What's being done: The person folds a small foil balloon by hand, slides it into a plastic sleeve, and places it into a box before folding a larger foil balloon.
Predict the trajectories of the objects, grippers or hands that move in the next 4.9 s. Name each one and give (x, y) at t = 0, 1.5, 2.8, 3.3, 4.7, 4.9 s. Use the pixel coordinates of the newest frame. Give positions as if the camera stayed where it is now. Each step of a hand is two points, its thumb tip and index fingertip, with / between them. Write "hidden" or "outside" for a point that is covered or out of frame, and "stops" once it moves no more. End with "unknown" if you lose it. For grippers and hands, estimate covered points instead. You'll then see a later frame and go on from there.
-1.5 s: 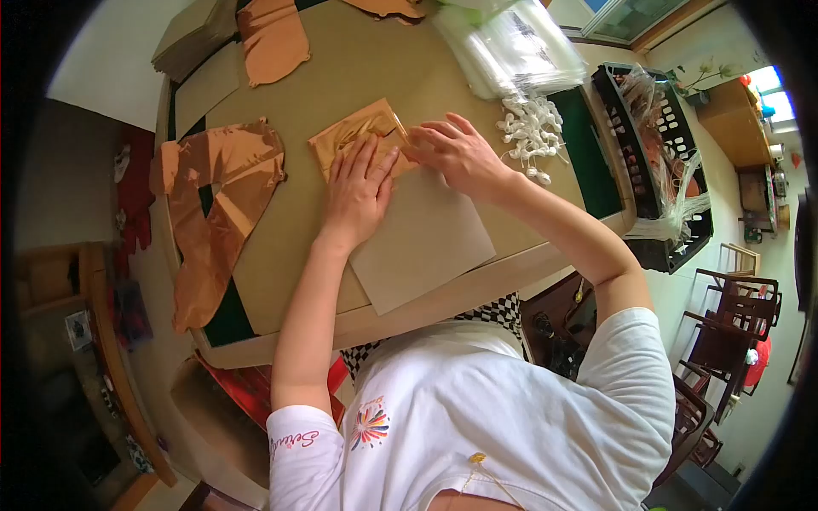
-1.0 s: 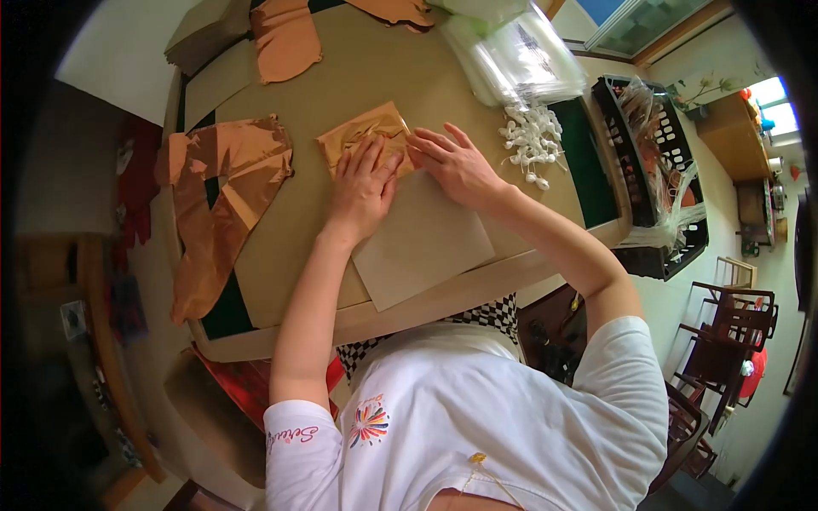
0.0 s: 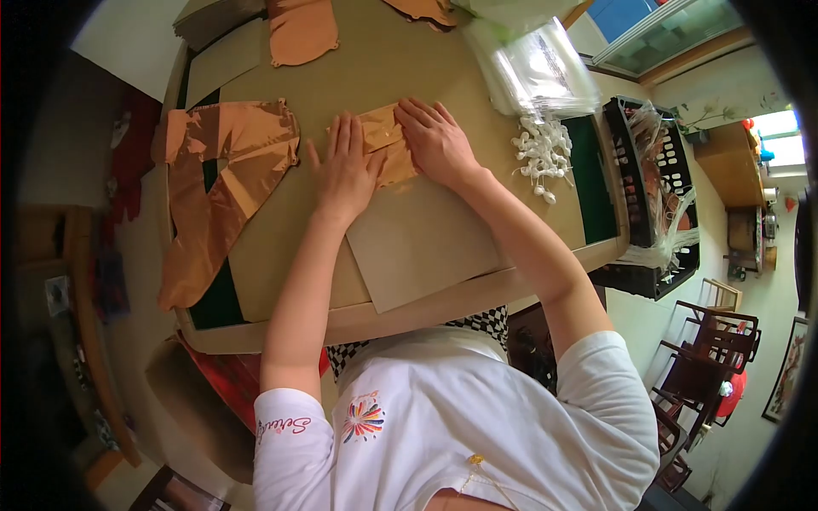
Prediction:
folded square copper foil balloon: (378, 148) (384, 150) (415, 222) (410, 229) (417, 228) (417, 227)
left hand: (378, 149)/(353, 117) (373, 110)/(351, 112) (359, 229)/(375, 214) (358, 222)/(365, 197) (409, 246)/(386, 200) (408, 247)/(386, 200)

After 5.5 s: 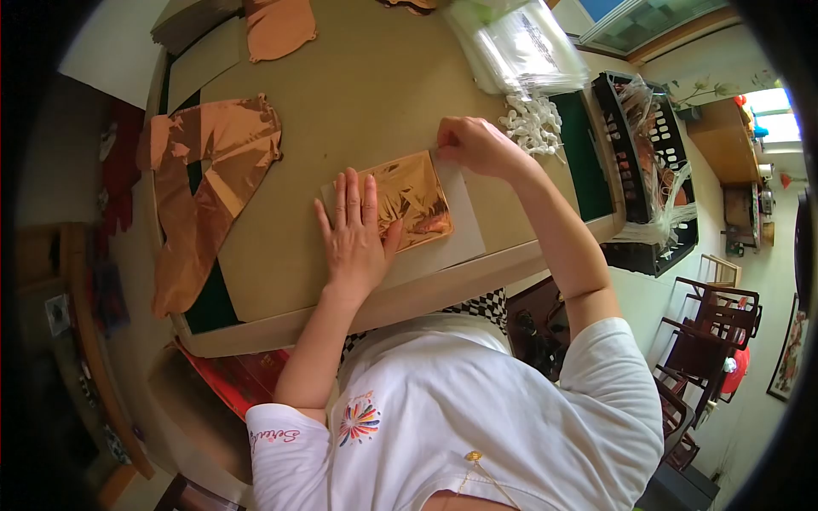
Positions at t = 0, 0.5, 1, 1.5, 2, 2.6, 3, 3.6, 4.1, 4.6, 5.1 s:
folded square copper foil balloon: (399, 203) (400, 205) (396, 198) (381, 192) stops
grey cardboard backing card: (405, 213) (516, 108) (387, 189) (381, 194) stops
left hand: (394, 221)/(367, 176) (395, 221)/(368, 176) (392, 214)/(365, 171) (384, 202)/(356, 158) (306, 171)/(298, 151) (327, 159)/(323, 163) (332, 154)/(323, 147) (339, 179)/(322, 162) (385, 203)/(372, 161) (353, 206)/(328, 163) (357, 222)/(373, 185)
right hand: (444, 154)/(445, 145) (599, 80)/(591, 71) (421, 126)/(412, 119) (395, 181)/(388, 145) (394, 183)/(384, 148) (392, 185)/(378, 151) (390, 186)/(376, 150) (391, 190)/(374, 158) (391, 187)/(375, 159) (393, 184)/(384, 149) (395, 185)/(383, 150)

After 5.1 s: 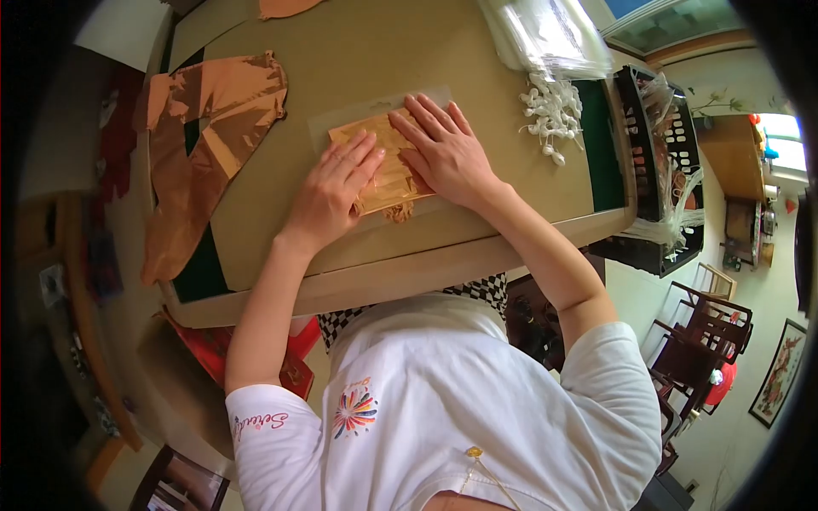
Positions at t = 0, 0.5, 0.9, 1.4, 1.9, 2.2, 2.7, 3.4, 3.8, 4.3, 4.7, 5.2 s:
folded square copper foil balloon: (385, 161) (397, 153) (380, 118) (388, 129) (378, 102) (382, 113) (384, 123) stops
small copper foil balloon: (399, 211) (399, 211) (399, 211) (388, 170) (387, 163) (385, 164) stops
left hand: (361, 189)/(382, 151) (364, 162)/(387, 126) (360, 138)/(371, 116) (358, 139)/(373, 113) (345, 123)/(351, 104) (352, 127)/(364, 106) (351, 129)/(361, 108) stops
right hand: (405, 153)/(396, 115) (444, 131)/(438, 93) (471, 213)/(432, 200) (434, 181)/(401, 160) (463, 214)/(417, 207) (451, 215)/(403, 202) (460, 215)/(409, 205) (443, 225)/(404, 211) (432, 192)/(395, 177) (409, 162)/(393, 137) (399, 185)/(383, 160) (387, 196)/(375, 161)

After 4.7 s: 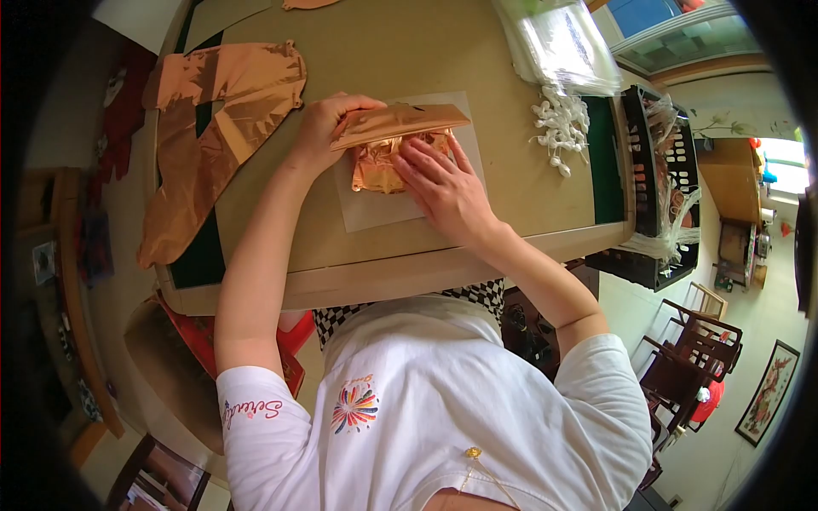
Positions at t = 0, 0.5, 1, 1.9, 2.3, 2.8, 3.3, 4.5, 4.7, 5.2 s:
folded square copper foil balloon: (399, 124) (399, 126) (400, 125) (403, 139) (404, 144) (404, 145) stops
small copper foil balloon: (395, 165) (392, 166) (394, 166) (383, 181) (382, 186) (380, 186) hidden hidden hidden hidden
right hand: (412, 184)/(397, 159) (399, 194)/(391, 158) (407, 173)/(400, 139) (398, 188)/(394, 167) (403, 191)/(397, 174) (375, 235)/(355, 203) (377, 228)/(362, 189) (383, 204)/(352, 189) (381, 206)/(351, 189) (382, 204)/(362, 175)

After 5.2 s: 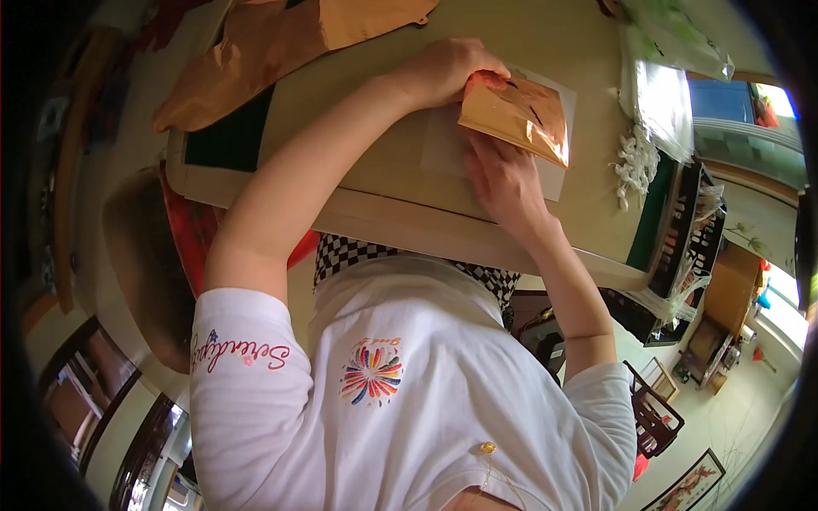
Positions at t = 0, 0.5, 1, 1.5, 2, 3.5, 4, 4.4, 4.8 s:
left hand: (483, 85)/(504, 74) (486, 83)/(505, 73) (473, 100)/(508, 77) (457, 91)/(506, 80) (460, 96)/(510, 71) (440, 111)/(453, 95) (435, 117)/(454, 104) (438, 126)/(454, 107) (436, 117)/(463, 100)
right hand: (470, 157)/(467, 119) (479, 155)/(481, 123) (475, 153)/(478, 124) (474, 152)/(480, 128) (505, 103)/(507, 63) (475, 109)/(480, 71) (477, 108)/(483, 69) (470, 114)/(483, 71) (480, 109)/(484, 70)

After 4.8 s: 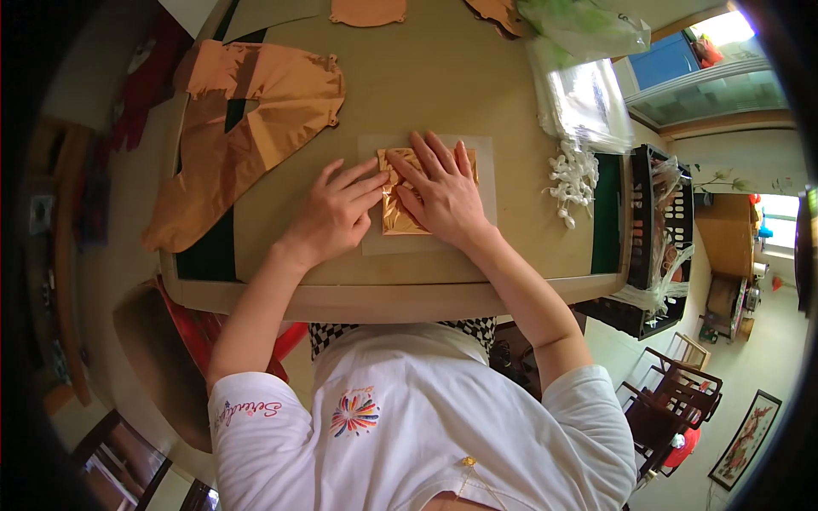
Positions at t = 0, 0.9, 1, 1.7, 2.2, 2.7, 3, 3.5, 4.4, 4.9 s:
left hand: (364, 208)/(382, 187) (395, 218)/(389, 199) (395, 217)/(390, 197) (387, 218)/(388, 196) (356, 174)/(371, 160) (349, 162)/(354, 136) (385, 206)/(390, 178) (385, 208)/(389, 178) (385, 209)/(388, 185) (389, 206)/(389, 187)
right hand: (399, 189)/(393, 153) (401, 191)/(388, 169) (397, 182)/(386, 161) (398, 187)/(390, 158) (400, 182)/(391, 148) (397, 184)/(391, 153) (399, 184)/(392, 153) (388, 146)/(390, 136) (383, 145)/(391, 138) (400, 168)/(396, 150)

